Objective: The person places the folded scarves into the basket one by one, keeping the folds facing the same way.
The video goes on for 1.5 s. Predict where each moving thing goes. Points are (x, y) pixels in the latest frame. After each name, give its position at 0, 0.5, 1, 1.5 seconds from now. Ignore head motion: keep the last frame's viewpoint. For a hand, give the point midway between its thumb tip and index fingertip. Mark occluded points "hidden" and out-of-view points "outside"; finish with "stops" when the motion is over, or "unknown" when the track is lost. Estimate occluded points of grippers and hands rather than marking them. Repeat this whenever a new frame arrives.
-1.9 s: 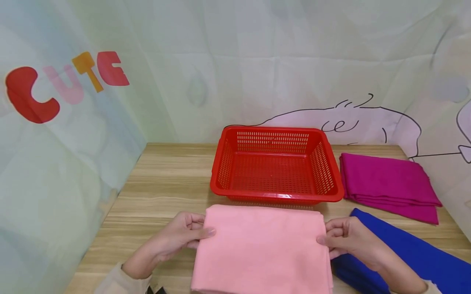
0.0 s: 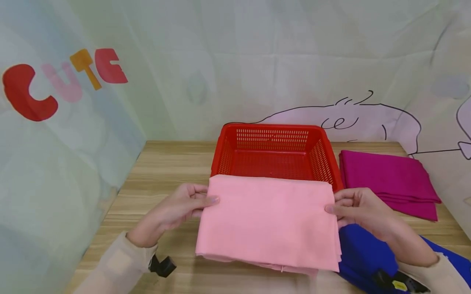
light pink folded scarf: (270, 220) (270, 210) (270, 200) (272, 190)
left hand: (212, 197) (213, 188) (214, 180) (213, 172)
right hand: (315, 207) (315, 195) (313, 185) (313, 175)

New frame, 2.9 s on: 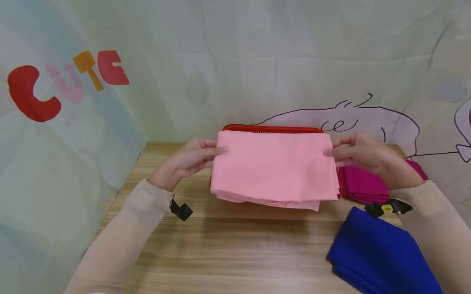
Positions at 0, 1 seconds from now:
light pink folded scarf: (275, 167) (277, 154)
left hand: (219, 149) (223, 137)
right hand: (314, 154) (315, 142)

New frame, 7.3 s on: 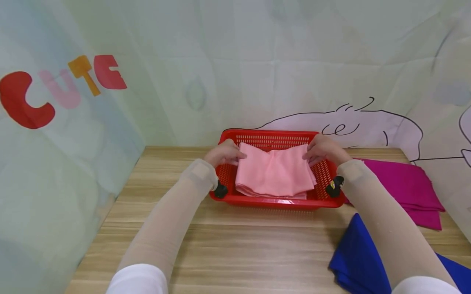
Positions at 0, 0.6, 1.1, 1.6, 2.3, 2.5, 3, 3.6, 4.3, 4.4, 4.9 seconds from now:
left hand: (238, 156) (236, 158) (236, 155) (234, 153) (236, 150) (236, 151) (238, 148) (233, 143) (221, 136) (218, 136) (210, 138)
right hand: (292, 156) (292, 157) (293, 158) (294, 160) (296, 155) (296, 156) (297, 159) (299, 159) (305, 159) (307, 160) (317, 170)

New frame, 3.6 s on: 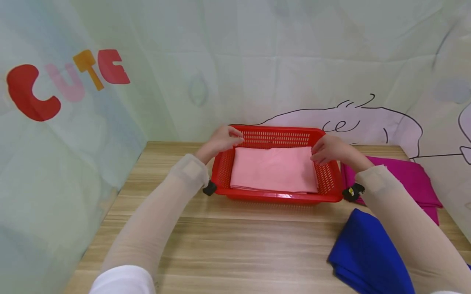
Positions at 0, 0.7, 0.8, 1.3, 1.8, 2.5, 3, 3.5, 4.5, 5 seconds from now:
left hand: (234, 138) (223, 132) (220, 132) (212, 134) (212, 137) (213, 138) (213, 138) (213, 141) stops
right hand: (299, 155) (305, 155) (308, 156) (317, 165) (327, 183) (329, 208) (329, 224) (327, 237) (325, 257) (324, 263)

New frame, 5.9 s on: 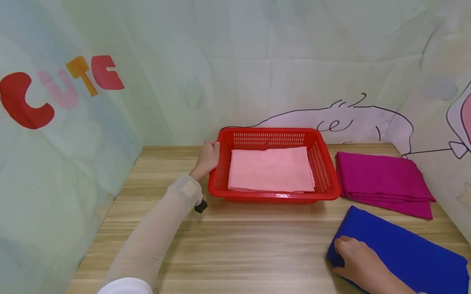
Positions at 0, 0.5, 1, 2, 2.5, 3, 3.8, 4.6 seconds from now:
blue folded scarf: (397, 257) (397, 257) (396, 255) (390, 255) (386, 255) (379, 254) (371, 253) (365, 253)
right hand: (325, 262) (328, 260) (328, 260) (324, 260) (320, 260) (315, 260) (308, 261) (303, 261)

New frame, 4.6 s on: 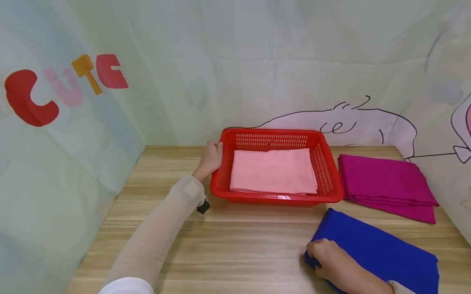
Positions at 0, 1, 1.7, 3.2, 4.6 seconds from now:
blue folded scarf: (371, 256) (362, 255) (355, 253) (346, 252) (333, 250)
right hand: (305, 263) (297, 264) (290, 265) (284, 266) (270, 270)

